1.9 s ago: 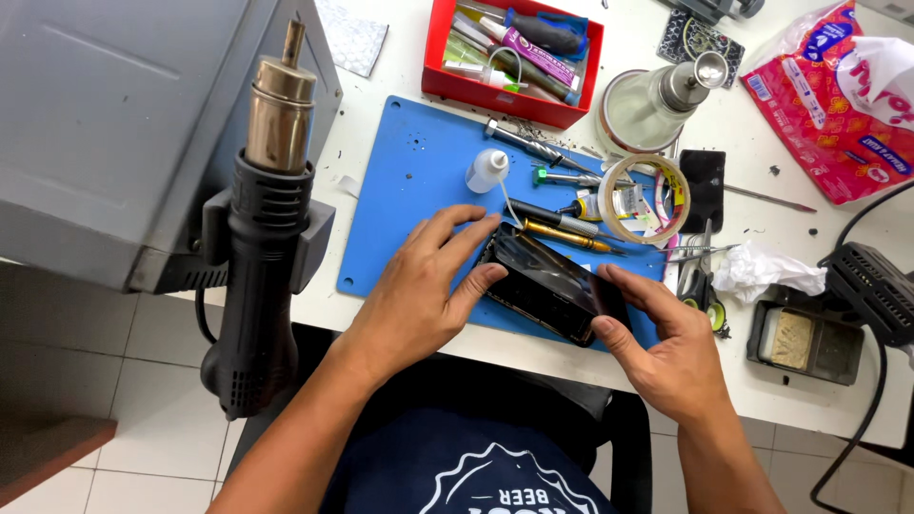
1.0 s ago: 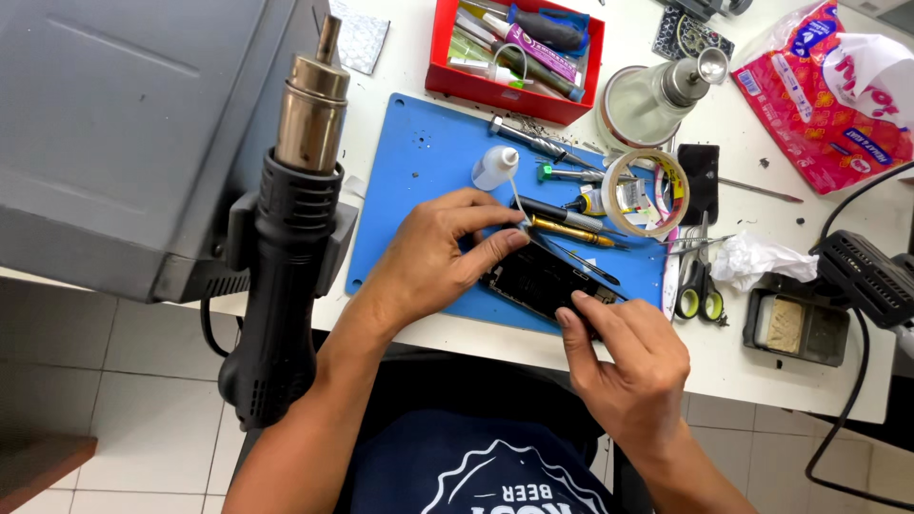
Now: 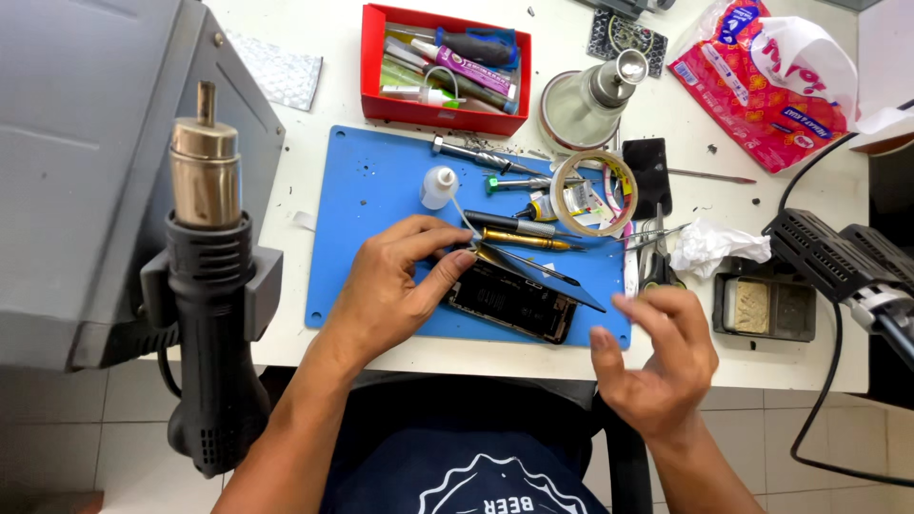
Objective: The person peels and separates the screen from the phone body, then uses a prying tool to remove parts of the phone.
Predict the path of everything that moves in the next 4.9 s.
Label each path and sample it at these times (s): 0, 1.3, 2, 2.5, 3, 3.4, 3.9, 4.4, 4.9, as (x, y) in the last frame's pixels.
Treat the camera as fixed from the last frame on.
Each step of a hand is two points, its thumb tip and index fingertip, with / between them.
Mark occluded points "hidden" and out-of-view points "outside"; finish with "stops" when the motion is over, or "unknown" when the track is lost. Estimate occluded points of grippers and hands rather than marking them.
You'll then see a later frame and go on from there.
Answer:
left hand: (469, 255)/(475, 238) (466, 248)/(471, 234) (462, 246)/(468, 237) (468, 248)/(474, 237) (472, 244)/(477, 236) (470, 242)/(475, 233) (468, 237)/(472, 230) (474, 235)/(476, 234) (470, 244)/(476, 236)
right hand: (601, 326)/(617, 301) (502, 297)/(503, 293) (506, 296)/(508, 293) (495, 387)/(458, 369) (486, 323)/(489, 294) (456, 293)/(457, 284) (447, 287)/(455, 292) (495, 302)/(501, 290) (472, 297)/(468, 278)

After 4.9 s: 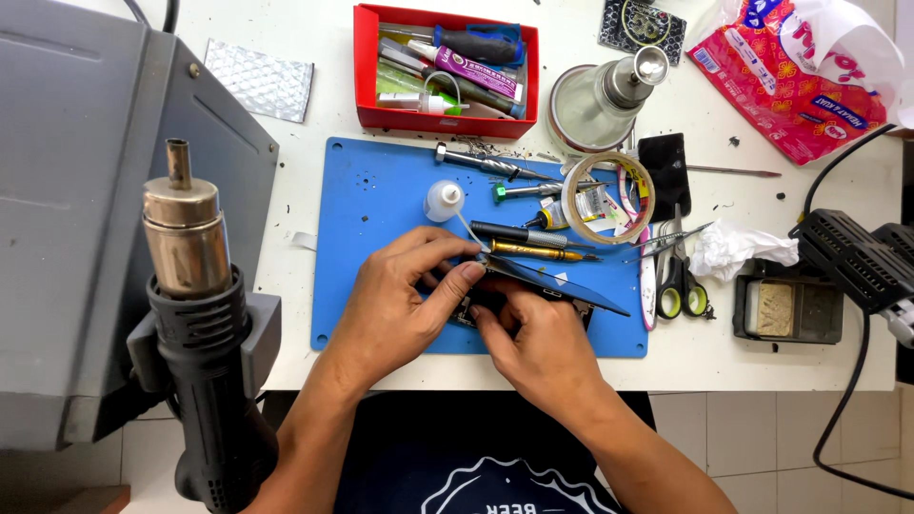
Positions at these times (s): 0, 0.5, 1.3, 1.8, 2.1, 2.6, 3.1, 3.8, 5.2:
black phone screen panel: (557, 286) (556, 286) (555, 286) (554, 286) (554, 286) (554, 285) (553, 285) (553, 290) (575, 220)
left hand: (478, 267)/(483, 254) (478, 260)/(486, 250) (479, 262)/(485, 252) (477, 259)/(482, 249) (477, 264)/(482, 255) (476, 264)/(480, 254) (477, 264)/(480, 257) (477, 262)/(479, 252) (491, 338)/(448, 286)
right hand: (480, 312)/(476, 291) (492, 313)/(499, 294) (489, 301)/(484, 288) (490, 298)/(487, 289) (535, 324)/(535, 310) (534, 314)/(531, 307) (531, 296)/(546, 323) (534, 299)/(540, 326) (623, 247)/(640, 220)

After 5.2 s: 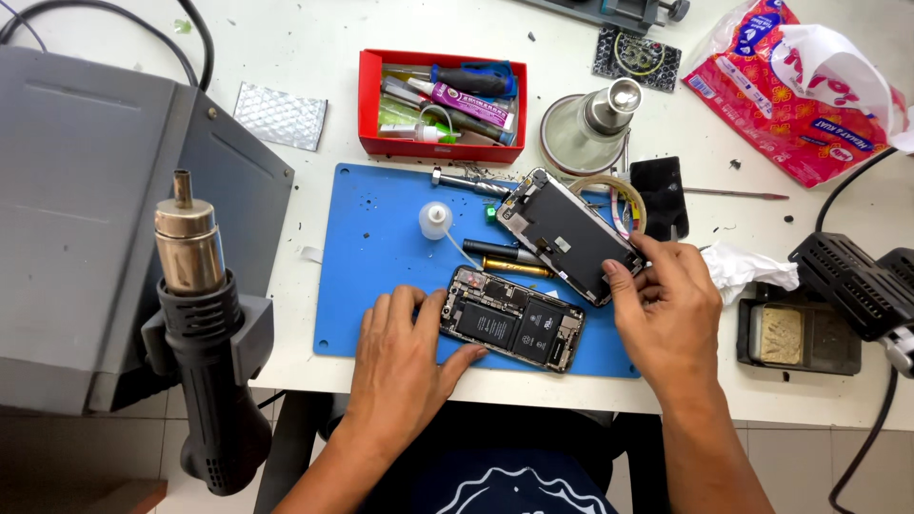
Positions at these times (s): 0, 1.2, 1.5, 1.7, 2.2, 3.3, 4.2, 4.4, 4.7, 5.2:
black phone screen panel: (568, 237) (536, 238) (534, 230) stops
phone body with exposed battery: (511, 320) (511, 320) (511, 320) (511, 320) (496, 319) (450, 324) (460, 343) (458, 338) (467, 345) (479, 344)
left hand: (482, 348)/(442, 296) (476, 346)/(445, 295) (470, 351)/(443, 293) (468, 350)/(443, 295) (461, 342)/(444, 299) (373, 295)/(430, 244) (382, 290)/(439, 243) (381, 290)/(440, 245) (393, 292)/(457, 246) (404, 296)/(460, 248)
right hand: (611, 264)/(628, 237) (541, 297)/(563, 238) (509, 343)/(534, 295) (497, 356)/(516, 299) (489, 351)/(499, 285) (415, 385)/(435, 286) (402, 370)/(414, 280) (402, 373)/(415, 275) (421, 326)/(422, 277) (433, 293)/(436, 283)

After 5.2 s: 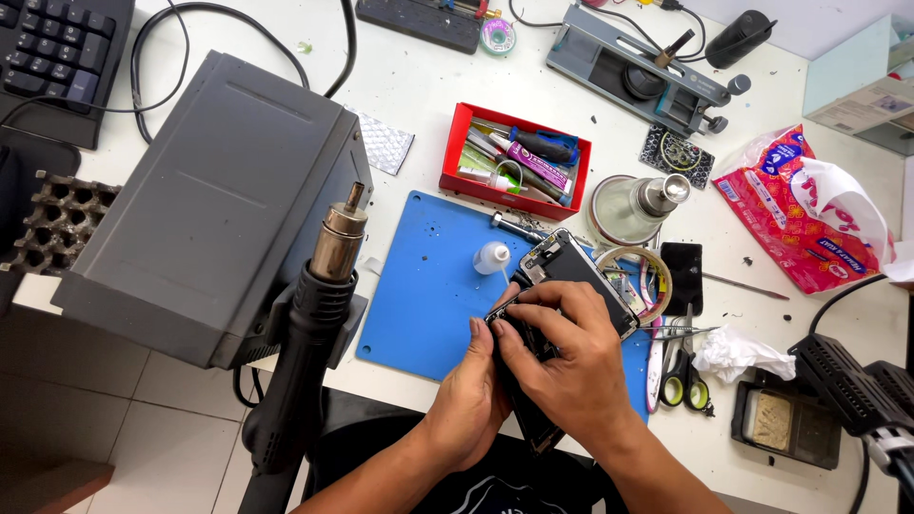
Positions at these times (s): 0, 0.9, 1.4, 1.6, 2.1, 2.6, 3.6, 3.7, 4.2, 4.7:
left hand: (473, 318)/(520, 286) (476, 308)/(521, 278) (482, 307)/(519, 278) (483, 307)/(520, 278) (479, 301)/(541, 280) (478, 298)/(541, 279) (483, 314)/(519, 282) (483, 316)/(518, 284) (495, 331)/(517, 291) (474, 310)/(523, 282)
right hand: (502, 320)/(507, 312) (513, 309)/(512, 300) (522, 310)/(516, 301) (528, 309)/(518, 299) (530, 311)/(515, 299) (524, 317)/(512, 301) (510, 318)/(512, 310) (511, 318)/(512, 312) (511, 320)/(513, 321) (510, 337)/(511, 307)

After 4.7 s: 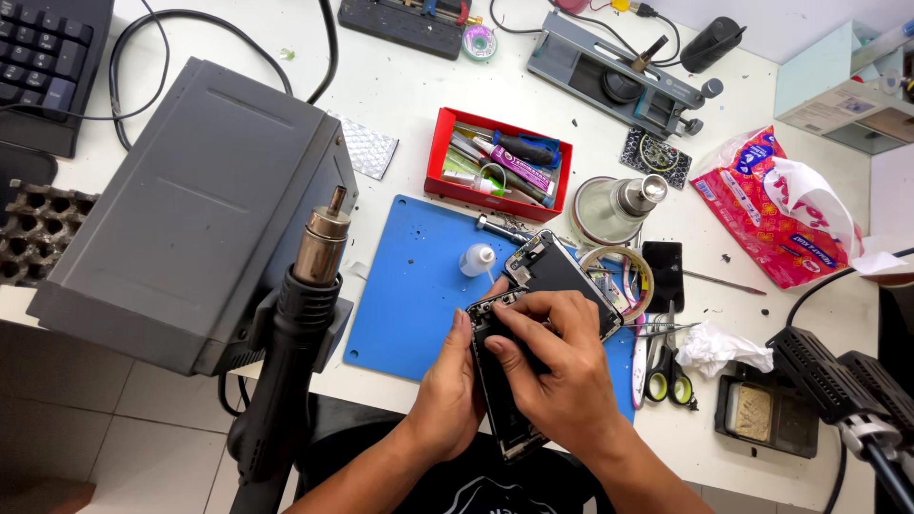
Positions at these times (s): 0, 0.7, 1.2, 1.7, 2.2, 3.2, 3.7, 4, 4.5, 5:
phone body with exposed battery: (506, 374) (503, 380) (503, 380) (504, 383) (512, 384) (514, 389) (512, 388) (498, 377) (478, 361) (461, 359)
left hand: (458, 311)/(506, 282) (456, 314)/(510, 286) (461, 313)/(519, 289) (461, 314)/(517, 290) (465, 317)/(518, 293) (490, 313)/(539, 352) (482, 305)/(546, 321) (460, 296)/(519, 291) (434, 289)/(498, 289) (416, 292)/(471, 280)
right hand: (494, 336)/(494, 307) (508, 339)/(500, 312) (497, 353)/(497, 308) (493, 353)/(489, 323) (518, 326)/(514, 313) (514, 307)/(528, 319) (536, 300)/(530, 302) (576, 295)/(572, 301) (659, 321)/(648, 307) (560, 342)/(598, 279)

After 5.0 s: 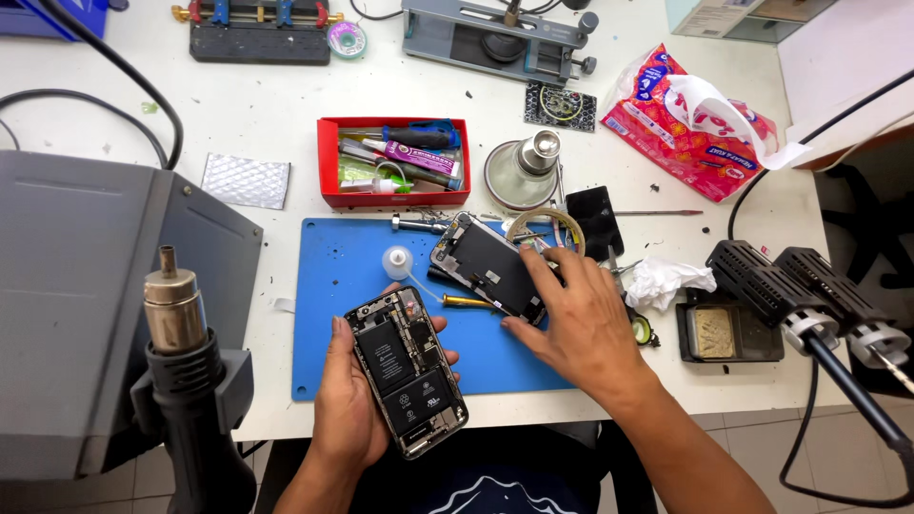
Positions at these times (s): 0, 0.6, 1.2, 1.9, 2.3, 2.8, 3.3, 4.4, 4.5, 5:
black phone screen panel: (493, 270) (488, 333) (463, 343) (514, 342) (514, 342) (514, 342) hidden hidden hidden hidden
phone body with exposed battery: (406, 371) (381, 380) (393, 375) (431, 363) (463, 372) (470, 365) (461, 366) (460, 377) stops
metal tweezers: (624, 270) (624, 270) (624, 270) (624, 270) (601, 267) (531, 282) (457, 300) (452, 309) (453, 310) (453, 351)
left hand: (337, 319)/(401, 288) (303, 335)/(398, 314) (322, 327)/(417, 317) (373, 305)/(451, 302) (408, 302)/(496, 314) (415, 300)/(495, 302) (405, 306)/(464, 282) (404, 316)/(463, 290) stops
right hand: (508, 323)/(525, 251) (519, 377)/(526, 308) (478, 369)/(484, 325) (602, 312)/(595, 277) (594, 298)/(582, 272) (543, 307)/(530, 276) (475, 310)/(467, 291) (466, 319)/(465, 308) (466, 319)/(466, 308) (444, 352)/(445, 321)

